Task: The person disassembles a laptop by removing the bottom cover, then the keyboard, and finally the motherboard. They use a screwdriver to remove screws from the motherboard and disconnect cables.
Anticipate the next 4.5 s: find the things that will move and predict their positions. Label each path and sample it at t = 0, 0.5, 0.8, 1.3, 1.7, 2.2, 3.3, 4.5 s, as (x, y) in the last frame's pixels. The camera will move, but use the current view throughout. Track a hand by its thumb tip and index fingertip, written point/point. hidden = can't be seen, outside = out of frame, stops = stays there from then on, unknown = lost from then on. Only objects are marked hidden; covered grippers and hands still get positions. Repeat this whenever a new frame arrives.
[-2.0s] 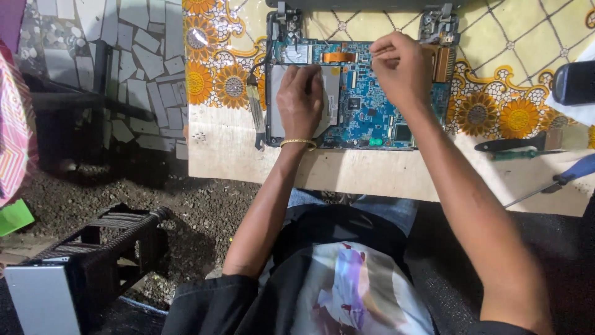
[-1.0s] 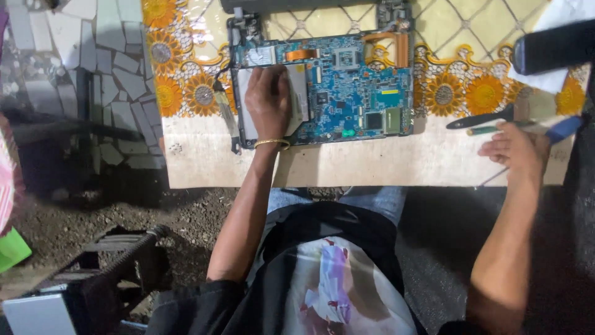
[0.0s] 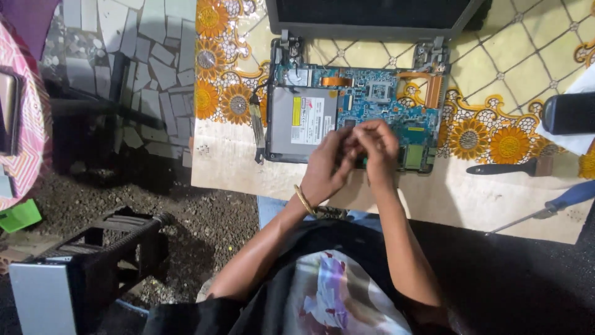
small green-handled screwdriver: (396, 175) (362, 149) (318, 126) (306, 98) (309, 102) (320, 93) (320, 92) (319, 82)
left hand: (357, 155)/(356, 132) (347, 162)/(353, 144) (303, 129)/(317, 123) (309, 101)/(306, 100) (303, 106)/(303, 107) (307, 95)/(304, 99) (304, 99)/(307, 100) (304, 83)/(308, 91)
right hand: (362, 130)/(360, 129) (449, 138)/(444, 138) (437, 110)/(431, 114) (360, 72)/(350, 68) (360, 77)/(354, 66) (357, 80)/(349, 70) (350, 87)/(348, 79) (350, 91)/(350, 82)

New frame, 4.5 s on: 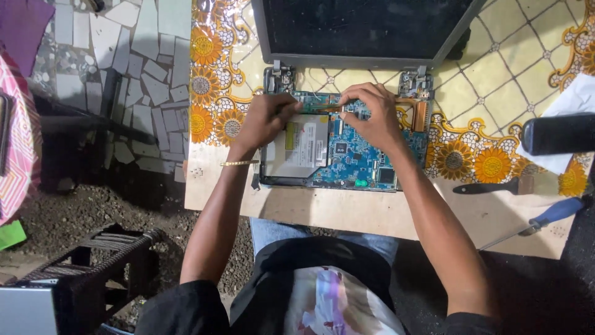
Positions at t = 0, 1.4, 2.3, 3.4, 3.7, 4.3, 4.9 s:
small green-handled screwdriver: (312, 106) (330, 120) (353, 104) (327, 94) (328, 95) (326, 98) (357, 91)
left hand: (298, 106)/(302, 114) (299, 126)/(301, 123) (316, 108)/(312, 109) (306, 111)/(308, 112) (305, 111)/(308, 110) (303, 111)/(307, 109) (310, 112)/(312, 109)
right hand: (342, 114)/(342, 105) (344, 121)/(340, 126) (364, 96)/(357, 101) (327, 97)/(333, 105) (327, 99)/(333, 108) (328, 103)/(332, 108) (342, 103)/(341, 104)

